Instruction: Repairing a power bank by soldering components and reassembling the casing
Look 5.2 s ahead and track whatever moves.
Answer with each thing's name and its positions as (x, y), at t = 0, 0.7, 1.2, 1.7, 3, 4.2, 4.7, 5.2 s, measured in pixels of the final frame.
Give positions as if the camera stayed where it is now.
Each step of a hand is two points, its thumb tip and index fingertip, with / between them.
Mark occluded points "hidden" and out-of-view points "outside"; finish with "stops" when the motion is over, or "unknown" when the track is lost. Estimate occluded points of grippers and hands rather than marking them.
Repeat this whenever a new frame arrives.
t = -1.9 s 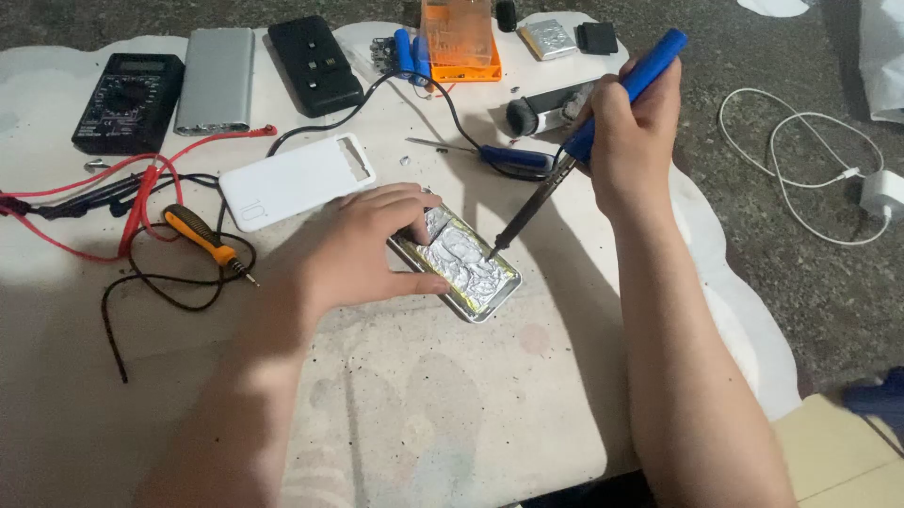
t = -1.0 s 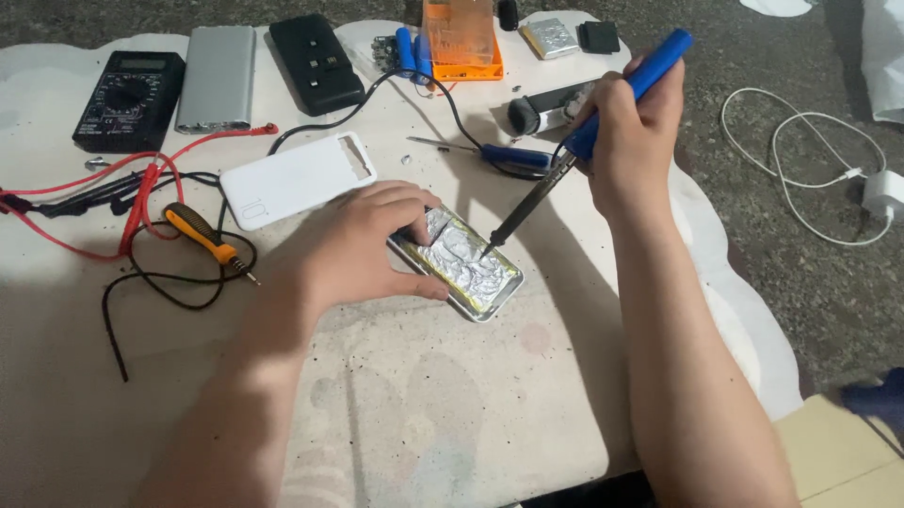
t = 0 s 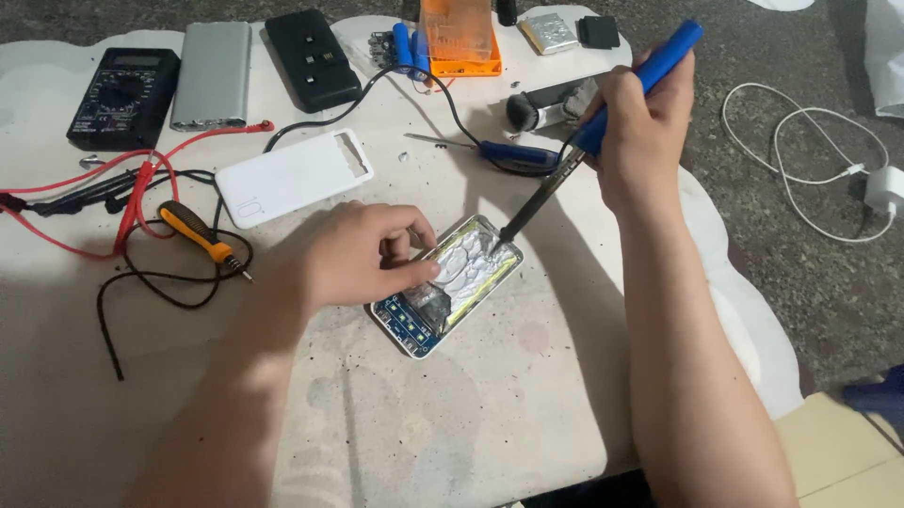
open power bank with silver battery: (446, 286) (447, 287) (447, 286) (447, 288) (454, 276) (457, 265) (450, 274) (436, 298)
blue soldering iron: (593, 134) (587, 133) (593, 131) (589, 134) (527, 114) (471, 132) stops
blue-handled screwdriver: (510, 152) (510, 152) (510, 152) (510, 152) (510, 152) (572, 81) (541, 120) (503, 150)
left hand: (433, 273)/(430, 258) (438, 306)/(447, 245) (437, 305)/(447, 245) (440, 306)/(448, 248) (418, 310)/(427, 235) (453, 253)/(435, 234) (450, 276)/(422, 258) (439, 303)/(425, 270)
right hand: (614, 79)/(637, 70) (612, 84)/(632, 74) (621, 81)/(640, 74) (615, 83)/(636, 77) (569, 102)/(566, 121) (593, 69)/(608, 60) (564, 81)/(588, 18) (508, 131)/(512, 62)

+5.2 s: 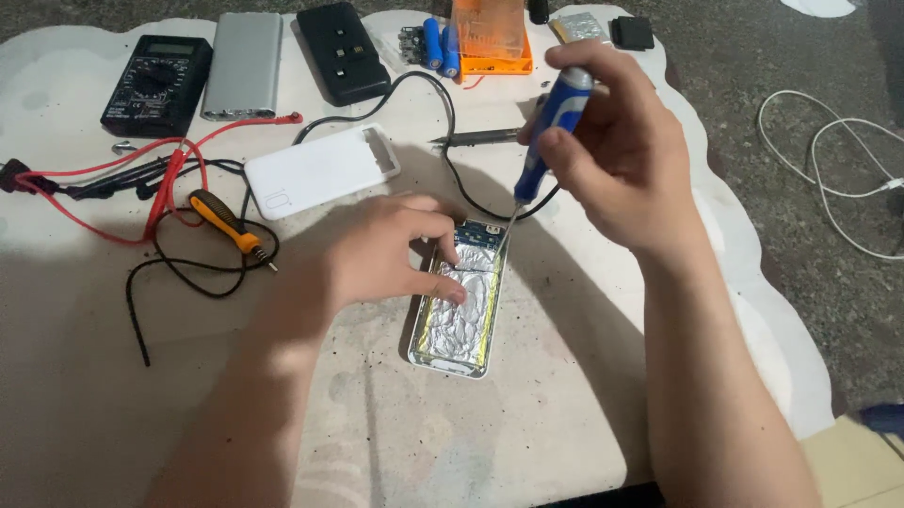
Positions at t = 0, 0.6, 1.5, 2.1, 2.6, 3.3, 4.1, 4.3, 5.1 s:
blue-handled screwdriver: (545, 151) (540, 170) (539, 178) (530, 175) (551, 175) (535, 179) (537, 155) (537, 154) (540, 176)
right hand: (547, 132)/(557, 60) (580, 147)/(562, 86) (538, 139)/(577, 106) (547, 151)/(563, 107) (550, 153)/(603, 115) (530, 167)/(561, 107) (523, 162)/(552, 77) (522, 161)/(554, 79) (553, 166)/(573, 106)

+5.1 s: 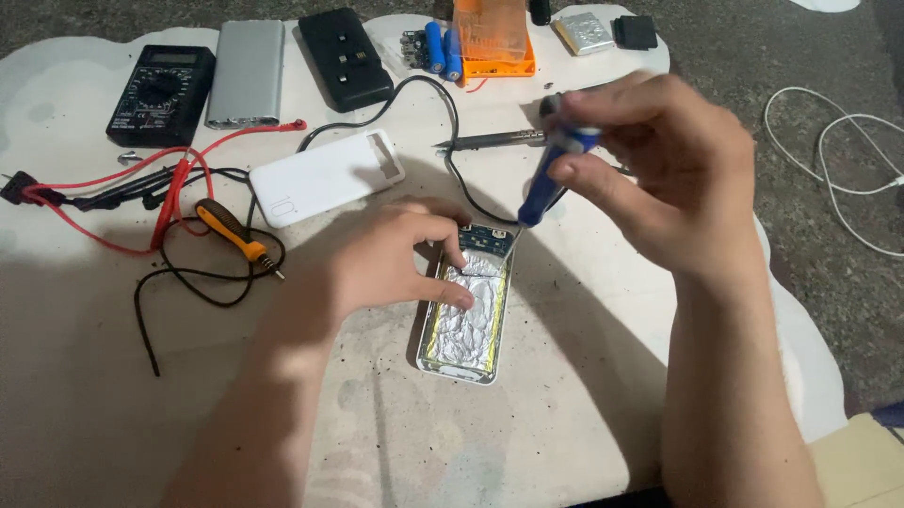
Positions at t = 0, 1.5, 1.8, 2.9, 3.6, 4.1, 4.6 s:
open power bank with silver battery: (465, 302) (467, 302) (468, 303) (447, 278) stops
blue-handled screwdriver: (548, 183) (548, 187) (548, 191) (555, 208) (564, 212) (564, 207) (580, 214)
left hand: (468, 308)/(458, 271) (470, 309)/(459, 274) (458, 298)/(434, 274) (429, 270)/(394, 257) stops
right hand: (560, 172)/(579, 112) (547, 170)/(577, 110) (549, 196)/(576, 98) (597, 168)/(593, 145) (587, 189)/(611, 139) (615, 177)/(608, 131) (611, 192)/(635, 144)

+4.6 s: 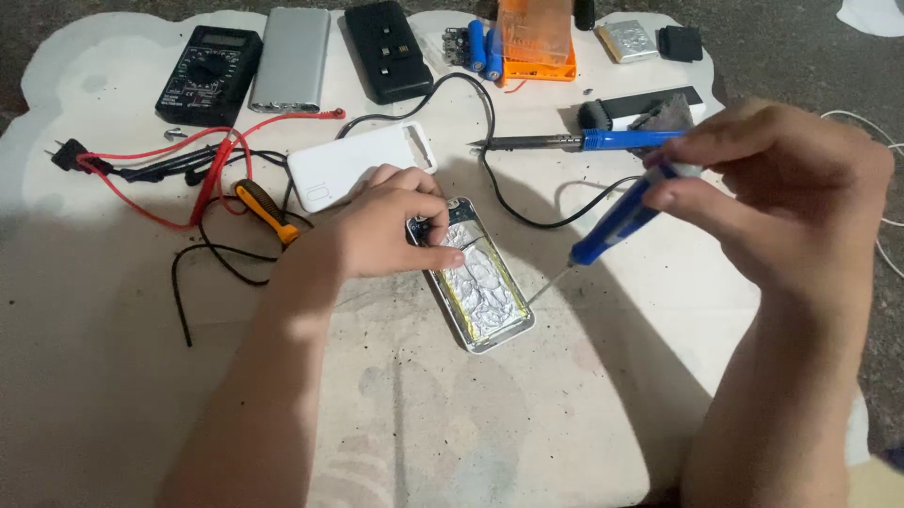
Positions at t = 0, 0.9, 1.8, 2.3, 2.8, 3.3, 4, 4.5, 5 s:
open power bank with silver battery: (470, 275) (471, 274) (471, 275) (468, 279) (464, 283) (464, 283) (467, 284) (483, 283) (489, 283)
blue-handled screwdriver: (617, 223) (601, 214) (600, 211) (592, 227) (578, 266) (584, 268) (591, 269) (556, 260) (542, 277)
left hand: (456, 264)/(428, 250) (458, 262)/(428, 253) (458, 263)/(428, 252) (458, 264)/(434, 247) (463, 269)/(439, 248) (462, 272)/(434, 250) (459, 273)/(433, 242) (471, 274)/(454, 207) (481, 274)/(453, 219)
right hand: (652, 203)/(682, 157) (632, 200)/(657, 132) (646, 187)/(655, 144) (647, 189)/(641, 151) (612, 258)/(640, 208) (630, 250)/(635, 204) (625, 283)/(657, 203) (579, 256)/(593, 181) (557, 274)/(569, 215)

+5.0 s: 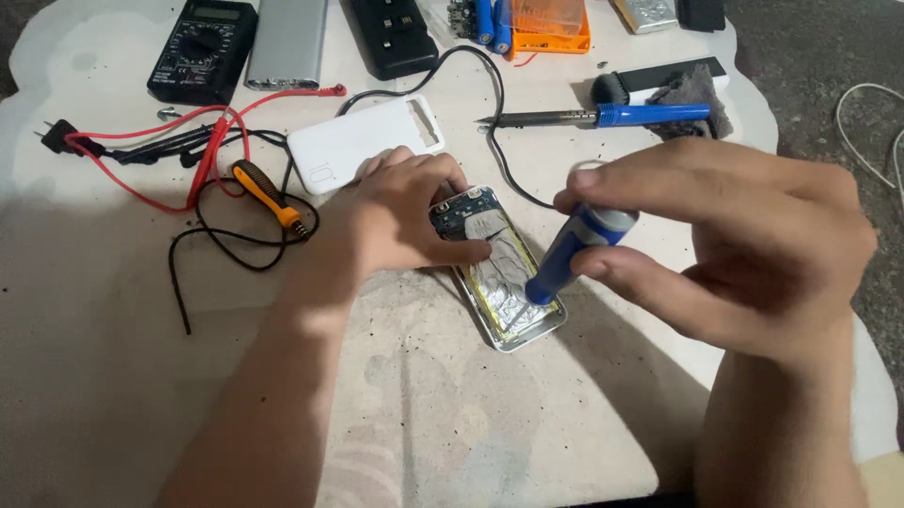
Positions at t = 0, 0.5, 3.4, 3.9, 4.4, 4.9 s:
open power bank with silver battery: (499, 268) (496, 268) (495, 267) (494, 266) (496, 268) (515, 289)
blue-handled screwdriver: (562, 258) (552, 279) hidden hidden (540, 320) (600, 177)
left hand: (491, 258)/(460, 201) (492, 257)/(462, 195) (491, 251)/(462, 197) (497, 254)/(460, 197) (493, 257)/(460, 200) (482, 276)/(511, 205)
right hand: (578, 254)/(593, 190) (528, 301)/(538, 238) unknown

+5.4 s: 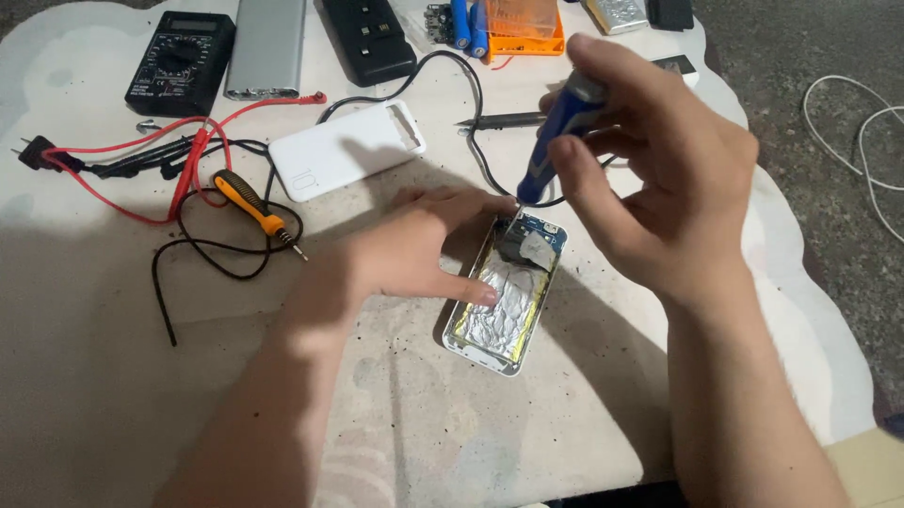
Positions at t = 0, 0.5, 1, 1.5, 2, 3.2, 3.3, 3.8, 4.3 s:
blue-handled screwdriver: (549, 150) (522, 158) (524, 164) (544, 147) (560, 148) (633, 85) (620, 94) (531, 160) (531, 160)
left hand: (493, 301)/(519, 204) (498, 297)/(507, 211) (497, 298)/(507, 221) (498, 301)/(511, 214) (492, 298)/(519, 212) (499, 278)/(513, 216) (508, 265)/(500, 213) (473, 227)/(475, 218) (447, 217)/(465, 222)
right hand: (562, 137)/(582, 53) (537, 140)/(539, 82) (532, 146)/(531, 91) (524, 143)/(571, 61) (536, 148)/(585, 80) (679, 37)/(709, 27) (661, 56)/(701, 48) (648, 75)/(663, 66) (702, 72)/(690, 86)

